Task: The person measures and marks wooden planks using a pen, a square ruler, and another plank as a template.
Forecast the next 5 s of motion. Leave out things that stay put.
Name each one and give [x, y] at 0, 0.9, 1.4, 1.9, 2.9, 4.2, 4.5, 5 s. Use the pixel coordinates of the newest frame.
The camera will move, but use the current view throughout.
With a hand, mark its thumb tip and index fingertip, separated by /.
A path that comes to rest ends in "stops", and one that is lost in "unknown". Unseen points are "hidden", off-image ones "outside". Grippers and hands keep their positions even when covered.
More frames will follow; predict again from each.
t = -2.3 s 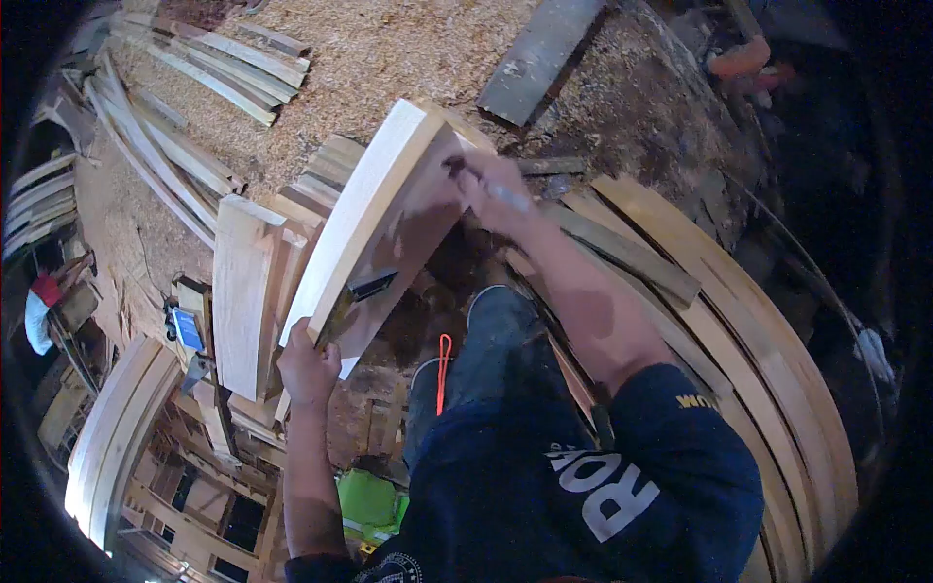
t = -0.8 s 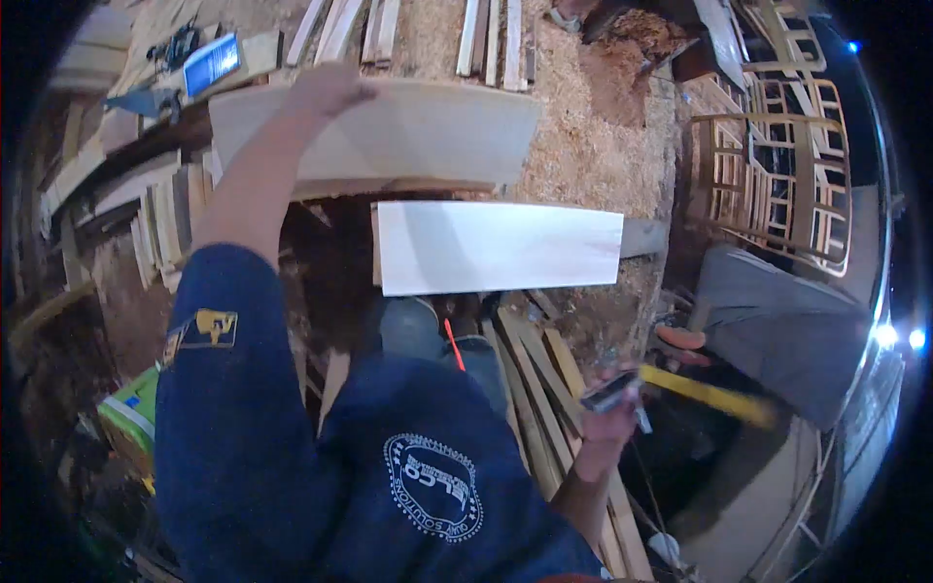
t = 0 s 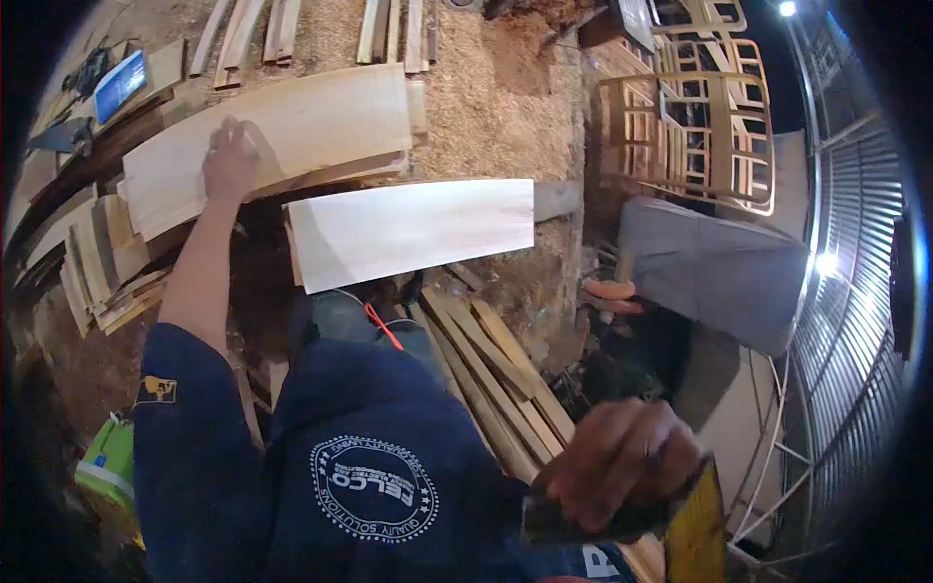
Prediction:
yellow try square with black handle: [685, 517] [636, 565] [634, 562] [615, 259] [520, 218] stops
pen: [656, 442] hidden hidden [626, 342] [519, 267] [524, 268] [564, 243] [550, 216]
left hand: [251, 154]/[241, 124] [267, 192]/[255, 164] [271, 195]/[261, 169] [412, 298]/[427, 248] [501, 270]/[527, 242] stops
right hand: [659, 492]/[627, 502] [724, 574]/[703, 565] [726, 567]/[704, 567] [605, 309]/[608, 305] [516, 255]/[516, 253] [524, 253]/[523, 252] [554, 221]/[546, 220] [540, 200]/[537, 196]

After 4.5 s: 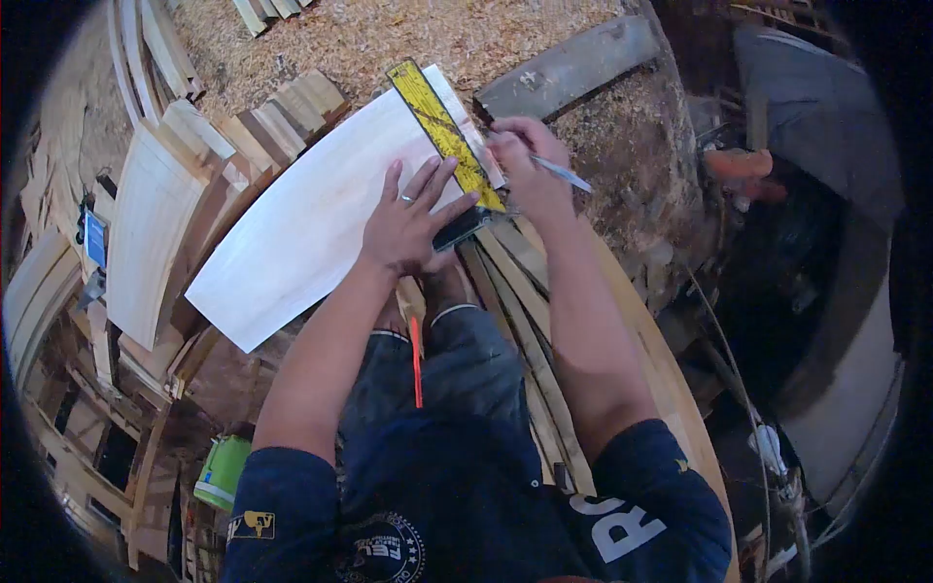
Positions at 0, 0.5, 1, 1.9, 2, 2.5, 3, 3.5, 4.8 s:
yellow try square with black handle: [445, 138] [446, 138] [446, 136] [449, 138] [450, 136] [292, 262] [246, 299] [244, 303] [252, 288]
pen: [554, 169] [500, 120] [508, 133] [555, 225] [542, 211] [322, 359] [306, 339] [305, 328] [305, 326]
left hand: [447, 254]/[478, 195] [445, 255]/[478, 196] [444, 255]/[477, 194] [447, 255]/[474, 199] [445, 249]/[468, 199] [314, 329]/[310, 316] [283, 324]/[292, 321] [273, 323]/[284, 320] [278, 313]/[299, 312]
right hand: [504, 132]/[496, 130] [453, 102]/[454, 92] [492, 165]/[497, 161] [516, 205]/[512, 201] [504, 200]/[499, 200] [292, 364]/[296, 340] [316, 342]/[287, 337] [313, 330]/[290, 329] [313, 330]/[292, 328]

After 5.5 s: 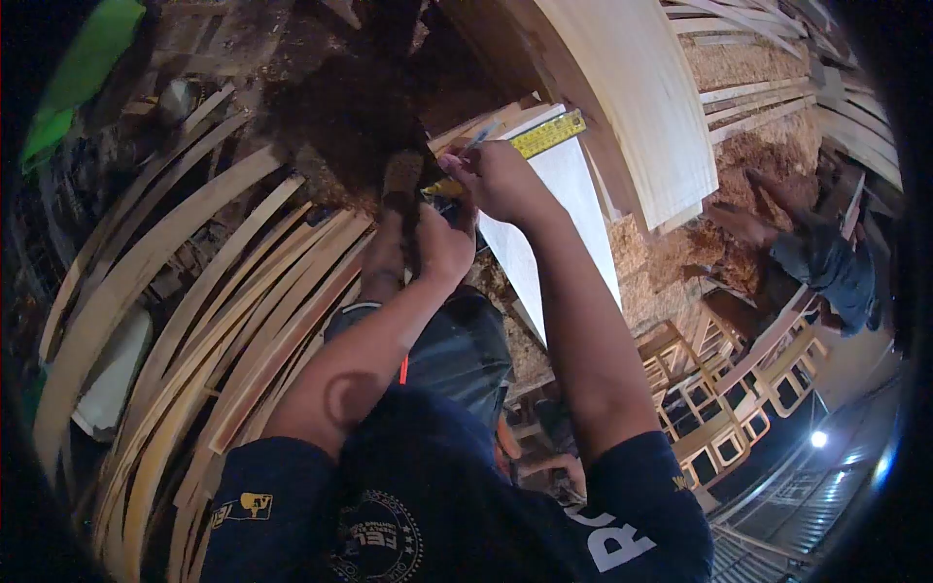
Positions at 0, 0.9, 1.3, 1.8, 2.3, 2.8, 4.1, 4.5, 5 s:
yellow try square with black handle: [528, 143] [494, 160] [525, 145] [498, 159] [503, 154] [635, 9] stops
pen: [472, 143] [578, 94] [465, 151] [603, 112] [601, 256] [560, 375] [641, 425] [564, 315] [286, 65]
wide pale wooden plank: [554, 219] [554, 219] [554, 219] [554, 219] [554, 219] [554, 219] [550, 282] [490, 138] [319, 77]
left hand: [478, 207]/[437, 212] [476, 203]/[439, 207] [477, 206]/[448, 198] [473, 202]/[433, 204] [465, 214]/[450, 205] [638, 54]/[611, 58] [496, 208]/[475, 155] [603, 183]/[513, 116] [257, 16]/[271, 18]
right hand: [447, 161]/[459, 166] [562, 102]/[566, 107] [449, 165]/[466, 172] [578, 105]/[576, 117] [594, 223]/[591, 210] [568, 364]/[573, 363] [632, 416]/[634, 400] [566, 238]/[595, 226] [266, 26]/[313, 1]

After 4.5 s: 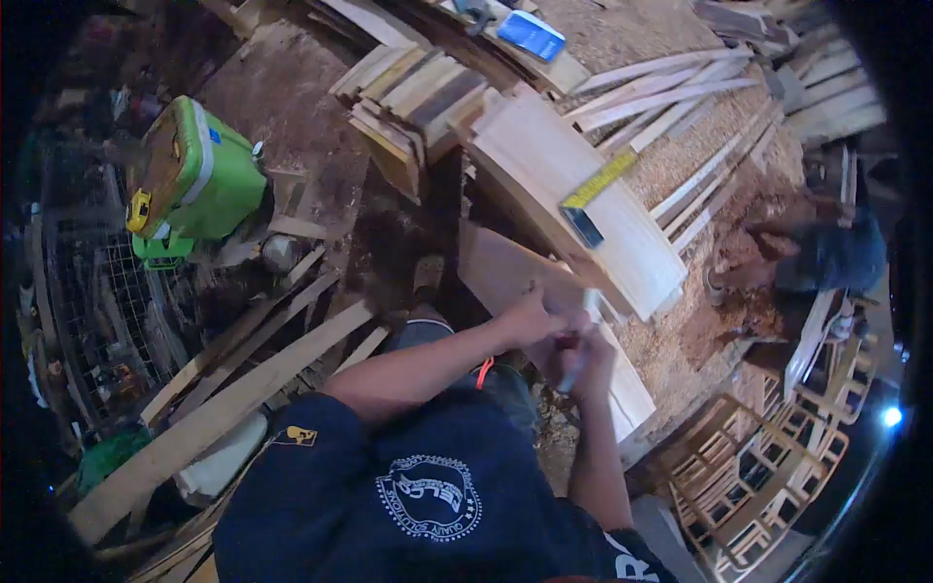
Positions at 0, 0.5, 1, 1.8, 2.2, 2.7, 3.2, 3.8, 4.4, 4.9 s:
pen: [570, 372] [450, 287] [540, 387] [535, 363] [543, 363] [563, 410] [573, 450] [583, 417] [576, 396] [550, 413]
wide pale wooden plank: [532, 299] [412, 254] [366, 201] [379, 161] [388, 167] stops
left hand: [576, 318]/[540, 293] [397, 236]/[401, 234] [347, 186]/[348, 184] [370, 136]/[374, 142] [435, 137]/[434, 135] unknown
right hand: [564, 342]/[577, 335] [433, 266]/[447, 250] [530, 375]/[541, 373] [527, 348]/[537, 345] [536, 347]/[547, 347] [560, 406]/[566, 405] [568, 448]/[566, 449] [582, 408]/[578, 411] [574, 379]/[574, 382] [574, 383]/[579, 380]

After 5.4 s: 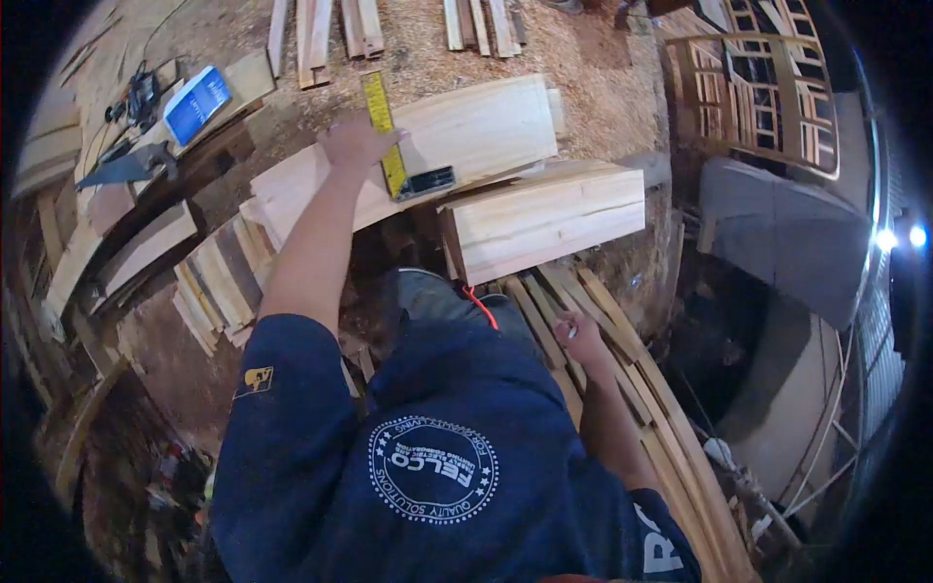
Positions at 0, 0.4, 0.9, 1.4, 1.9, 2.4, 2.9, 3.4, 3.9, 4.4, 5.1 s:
yellow try square with black handle: [386, 138] [380, 137] [458, 184] [596, 212] [607, 227] [606, 224] [597, 219] [599, 227] [591, 224] [585, 226] [580, 222]
pen: [570, 331] [573, 343] [578, 326] [631, 306] [641, 313] [654, 317] [648, 317] [669, 281] [662, 211] stops
long curved template plank: [415, 150] [419, 149] [474, 180] [573, 199] [574, 205] [580, 201] [574, 200] [582, 203] [581, 195] [575, 200] [571, 198]
left hand: [403, 133]/[361, 121] [400, 134]/[375, 131] [482, 193]/[451, 174] [612, 227]/[597, 214] [621, 231]/[613, 216] [610, 229]/[601, 214] [601, 225]/[593, 211] [606, 232]/[612, 214] [592, 223]/[604, 207] [589, 223]/[592, 208] [583, 224]/[587, 207]
right hand: [560, 322]/[563, 314] [563, 333]/[569, 329] [572, 317]/[573, 314] [627, 303]/[627, 300] [635, 313]/[633, 309] [645, 316]/[642, 312] [644, 309]/[636, 310] [662, 270]/[658, 265] [654, 202]/[651, 194] stops

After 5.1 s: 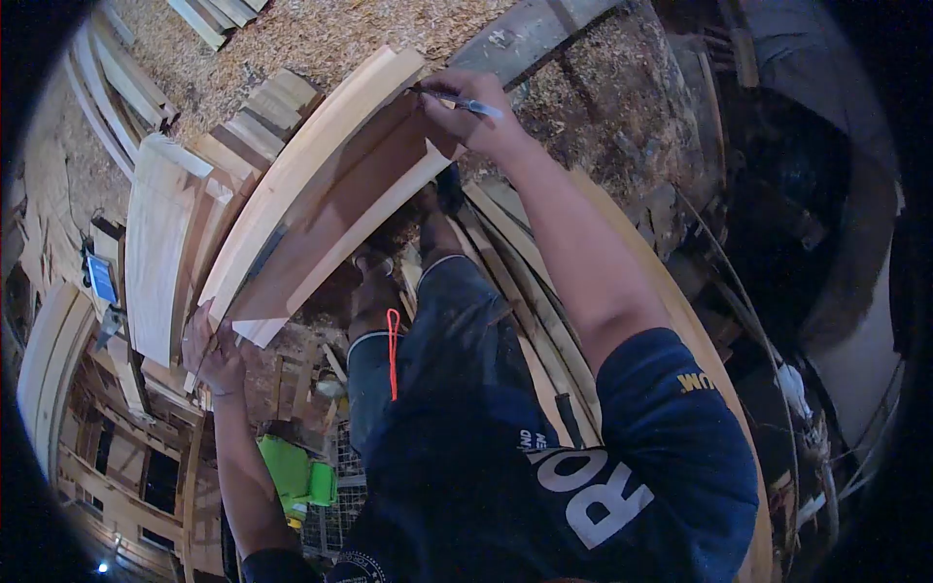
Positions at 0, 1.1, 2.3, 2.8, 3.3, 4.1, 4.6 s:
yellow try square with black handle: [233, 303] [234, 300] [222, 343] hidden hidden hidden hidden
pen: [461, 102] [461, 108] [344, 340] [256, 331] [251, 336] [251, 331] [247, 337]
long curved template plank: [303, 189] [300, 186] [254, 269] [221, 328] [223, 312] stops
left hand: [223, 318]/[206, 302] [222, 319]/[205, 303] [228, 328]/[204, 312] [222, 339]/[219, 320] stops
right hand: [428, 103]/[424, 86] [425, 107]/[423, 91] [319, 336]/[310, 321] [245, 341]/[239, 323] [235, 338]/[228, 327] [237, 334]/[229, 325] [232, 340]/[225, 329]

